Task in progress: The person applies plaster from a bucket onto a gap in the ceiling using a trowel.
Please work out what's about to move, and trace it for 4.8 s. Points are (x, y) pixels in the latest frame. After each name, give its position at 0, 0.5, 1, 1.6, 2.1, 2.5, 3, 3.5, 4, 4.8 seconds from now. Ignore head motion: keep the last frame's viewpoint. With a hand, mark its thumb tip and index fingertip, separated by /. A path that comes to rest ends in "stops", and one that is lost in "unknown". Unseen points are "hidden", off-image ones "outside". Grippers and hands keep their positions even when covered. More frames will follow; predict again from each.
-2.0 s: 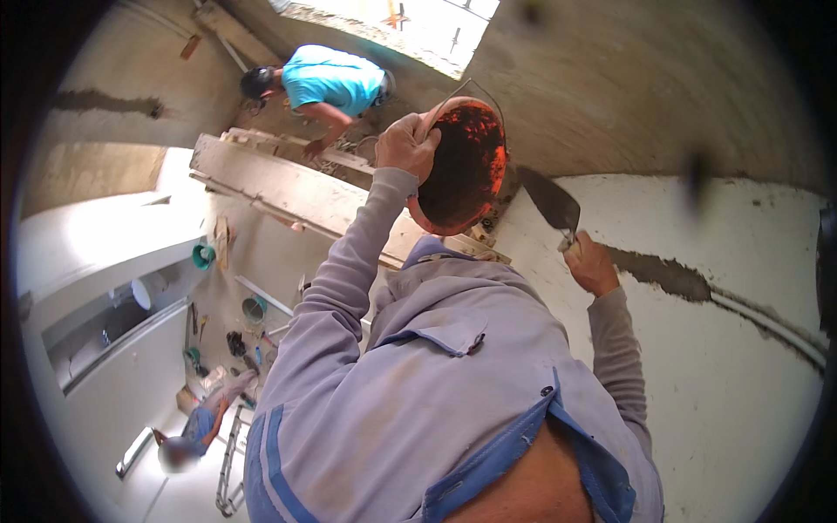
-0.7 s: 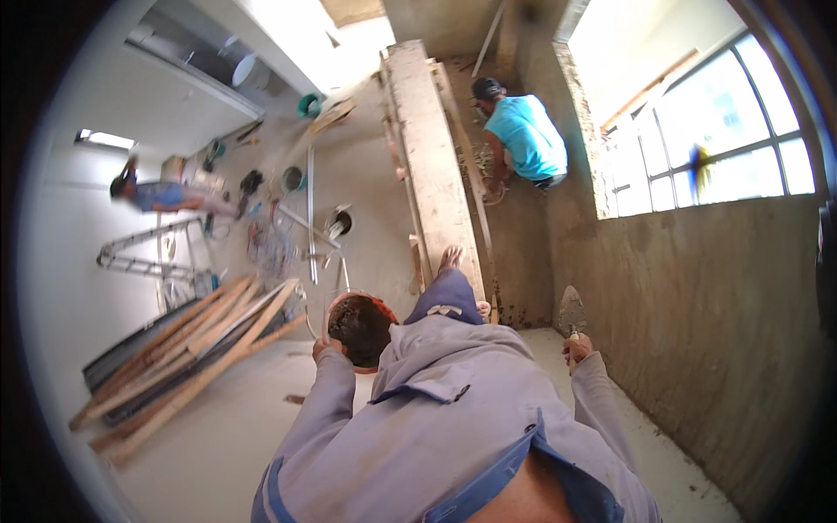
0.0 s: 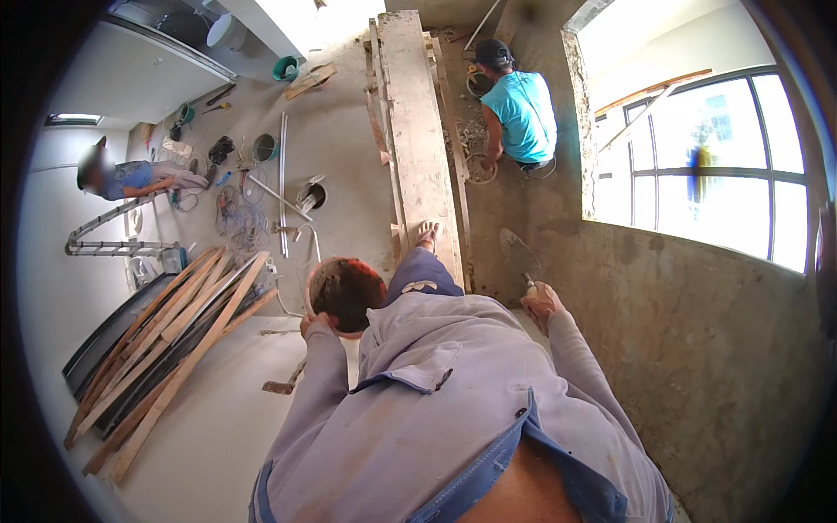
orange plaster bucket: (347, 295) (343, 214) (335, 260) (330, 298) (337, 203) (344, 129) (371, 32) (398, 7) (417, 16) (412, 6)
trowel with wooden handle: (521, 264) (511, 262) (523, 264) (495, 259) (490, 212) (486, 153) (403, 13) (384, 60) (452, 29) (419, 67)
left hand: (324, 316)/(322, 315) (320, 239)/(312, 239) (319, 283)/(315, 282) (317, 322)/(305, 322) (319, 221)/(306, 221) (311, 136)/(308, 140) (339, 14)/(331, 23) outside (377, 3)/outside outside
right hand: (526, 300)/(531, 299) (509, 291)/(520, 294) (518, 297)/(521, 295) (504, 288)/(508, 286) (496, 245)/(501, 245) (497, 176)/(504, 179) (441, 45)/(438, 28) (428, 97)/(418, 79) (486, 62)/(480, 48) (469, 103)/(441, 94)

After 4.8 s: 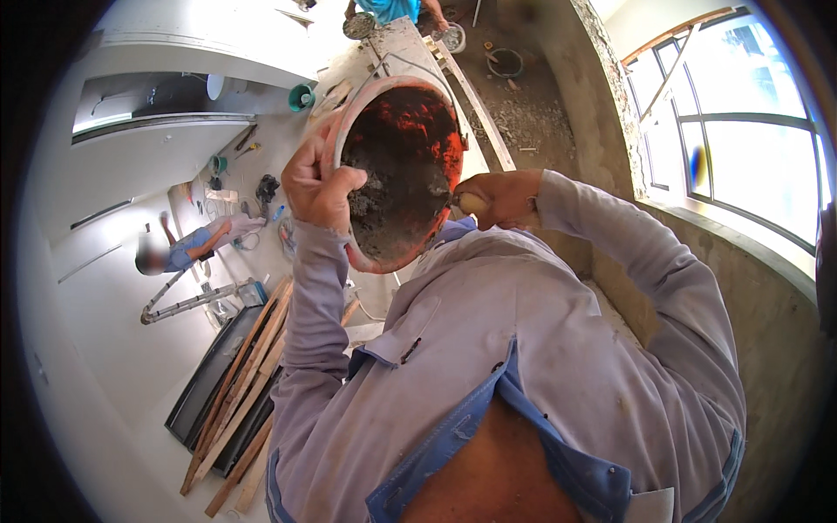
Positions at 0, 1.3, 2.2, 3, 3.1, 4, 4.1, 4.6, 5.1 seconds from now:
orange plaster bucket: (396, 173) (436, 148) (385, 227) (401, 268) (396, 259) (417, 199) (419, 190) (389, 166) (405, 219)
trowel with wooden handle: (432, 191) (463, 170) (499, 140) (355, 75) (344, 71) (375, 160) (376, 162) (359, 151) (410, 199)
left hand: (354, 173)/(335, 175) (380, 138)/(369, 139) (371, 264)/(362, 263) (402, 289)/(404, 292) (401, 284)/(402, 287) (441, 220)/(439, 237) (448, 211)/(447, 228) (423, 186)/(421, 199) (440, 233)/(439, 246)
right hand: (490, 228)/(462, 214) (501, 204)/(505, 195) (527, 184)/(531, 168) (370, 85)/(382, 89) (356, 79)/(368, 84) (390, 144)/(398, 144) (391, 145)/(398, 142) (369, 126)/(364, 122) (155, 139)/(138, 176)

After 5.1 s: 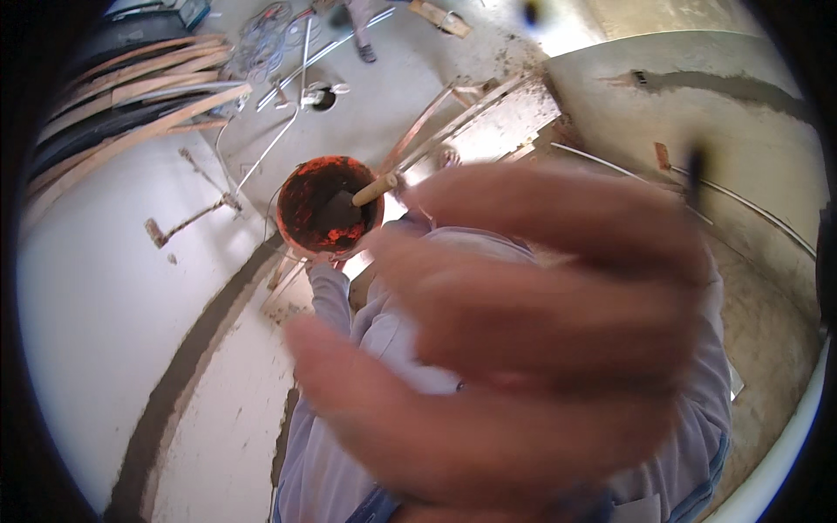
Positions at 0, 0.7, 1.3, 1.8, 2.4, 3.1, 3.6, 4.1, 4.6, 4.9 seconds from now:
orange plaster bucket: (330, 208) (328, 205) (337, 216) (360, 213) (367, 197) (385, 175) (377, 181) stops
trowel with wooden handle: (352, 204) (345, 207) (359, 216) (382, 214) (390, 198) (398, 183) (394, 188) stops
clear plastic bottle with green label and cap: hidden outside outside (438, 17) (453, 78) (461, 174) (463, 167) (465, 170) (458, 165) (458, 171)
left hand: (334, 255)/(322, 256) (319, 246)/(307, 244) (325, 261)/(312, 260) (350, 260)/(333, 247) (355, 248)/(344, 245) (376, 232)/(359, 228) (377, 232)/(361, 232) (377, 234)/(362, 234) stops
right hand: (426, 430)/(294, 435) (472, 204)/(469, 195) (473, 100)/(500, 74) (426, 48)/(449, 22) (503, 123)/(468, 86) (500, 174)/(489, 157) (500, 162)/(492, 145) (506, 157)/(488, 143) (498, 158)/(485, 137) (497, 163)/(487, 143)

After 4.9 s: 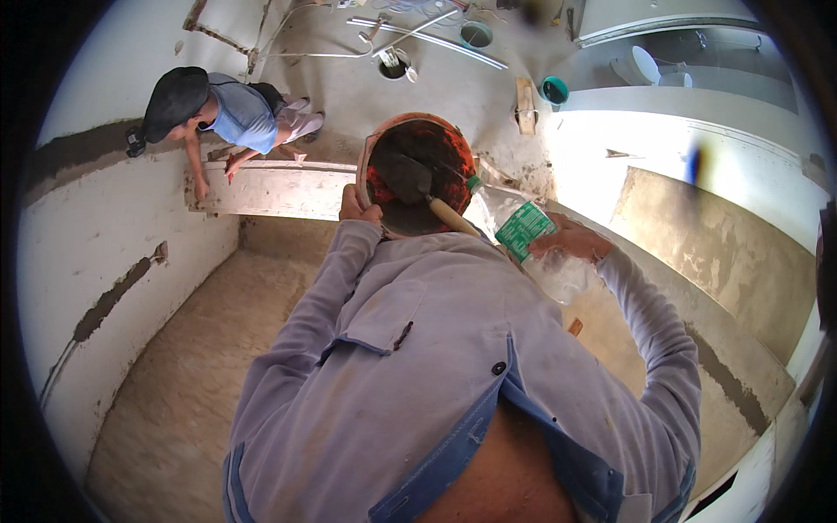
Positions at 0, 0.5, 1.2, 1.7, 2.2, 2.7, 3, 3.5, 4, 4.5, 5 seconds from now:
orange plaster bucket: (416, 175) (417, 172) (419, 172) (410, 168) (406, 148) (395, 146) (402, 147) (419, 158) (429, 152) (418, 161) (428, 182)
trowel with wooden handle: (420, 191) (421, 188) (423, 187) (417, 185) (411, 169) (397, 164) (403, 167) (421, 177) (430, 164) (451, 135) (452, 165)
clear plastic bottle with green label and cap: (524, 231) (521, 238) (514, 244) (496, 237) (538, 238) (527, 232) (517, 225) stops
left hand: (375, 208)/(361, 197) (373, 205)/(362, 192) (371, 199)/(363, 184) (363, 188)/(359, 170) (364, 155)/(362, 134) (372, 155)/(368, 135) (389, 157)/(384, 135) (396, 160)/(390, 138) (393, 139)/(377, 139) (389, 123)/(367, 127) (421, 137)/(406, 142)
right hand: (533, 247)/(527, 228) (530, 255)/(526, 240) (520, 261)/(518, 240) (500, 272)/(508, 228) (506, 240)/(532, 232) (515, 219)/(527, 240) (506, 208)/(520, 230) (487, 217)/(487, 222) (445, 202)/(453, 192) (487, 167)/(482, 145) (500, 193)/(485, 181)

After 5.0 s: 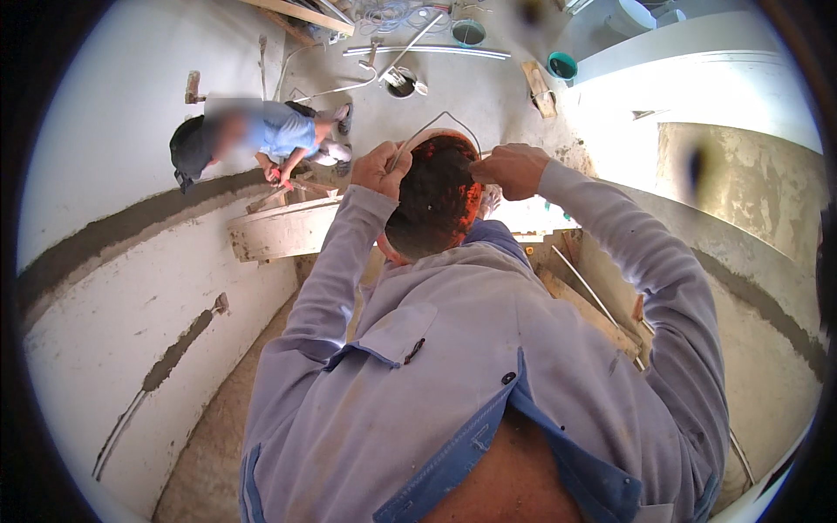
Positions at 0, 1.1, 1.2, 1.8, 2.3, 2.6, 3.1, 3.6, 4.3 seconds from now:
orange plaster bucket: (430, 195) (385, 120) (385, 119) (353, 120) (296, 147) (284, 166) (257, 219) (229, 217) (287, 259)
trowel with wooden handle: (454, 171) (414, 155) (427, 136) (392, 106) (298, 154) (295, 131) (340, 188) (281, 193) (334, 246)
left hand: (411, 154)/(400, 162) (297, 104)/(291, 120) (297, 100)/(291, 118) (263, 97)/(261, 123) (214, 144)/(223, 159) (214, 167)/(221, 189) (211, 201)/(213, 226) (171, 267)/(191, 284) (226, 280)/(240, 299)
right hand: (507, 187)/(491, 178) (470, 192)/(448, 161) (483, 181)/(458, 150) (473, 145)/(421, 111) (379, 166)/(339, 153) (387, 126)/(326, 124) (408, 192)/(361, 173) (370, 185)/(315, 177) (406, 215)/(357, 225)

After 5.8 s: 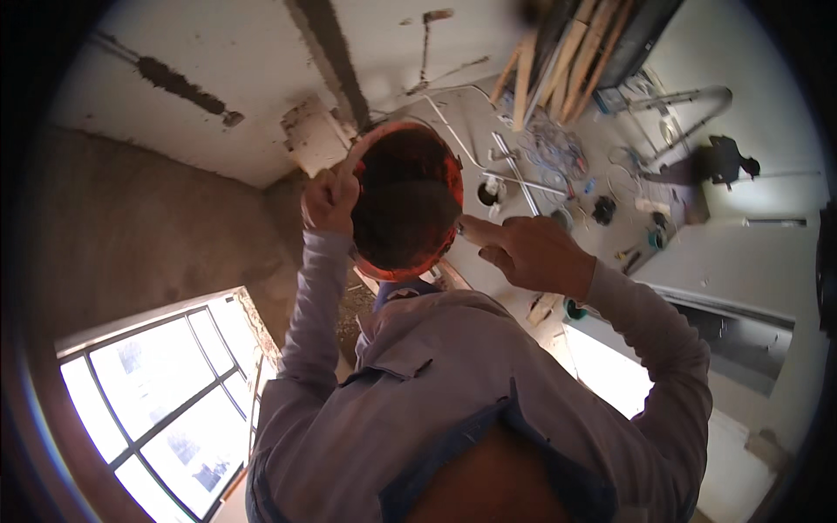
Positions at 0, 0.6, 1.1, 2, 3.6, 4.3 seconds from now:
orange plaster bucket: (403, 200) (286, 265) (283, 292) (193, 196) (174, 120) (198, 147)
trowel with wooden handle: (438, 216) (351, 250) (412, 143) (300, 74) (198, 89) (176, 40)
left hand: (354, 173)/(337, 195) (235, 290)/(247, 277) (264, 316)/(252, 313) (178, 226)/(175, 228) (165, 145)/(161, 150) (190, 168)/(195, 174)
right hand: (489, 253)/(471, 223) (404, 257)/(382, 245) (439, 189)/(433, 174) (324, 66)/(327, 59) (215, 53)/(209, 63) (192, 10)/(190, 14)

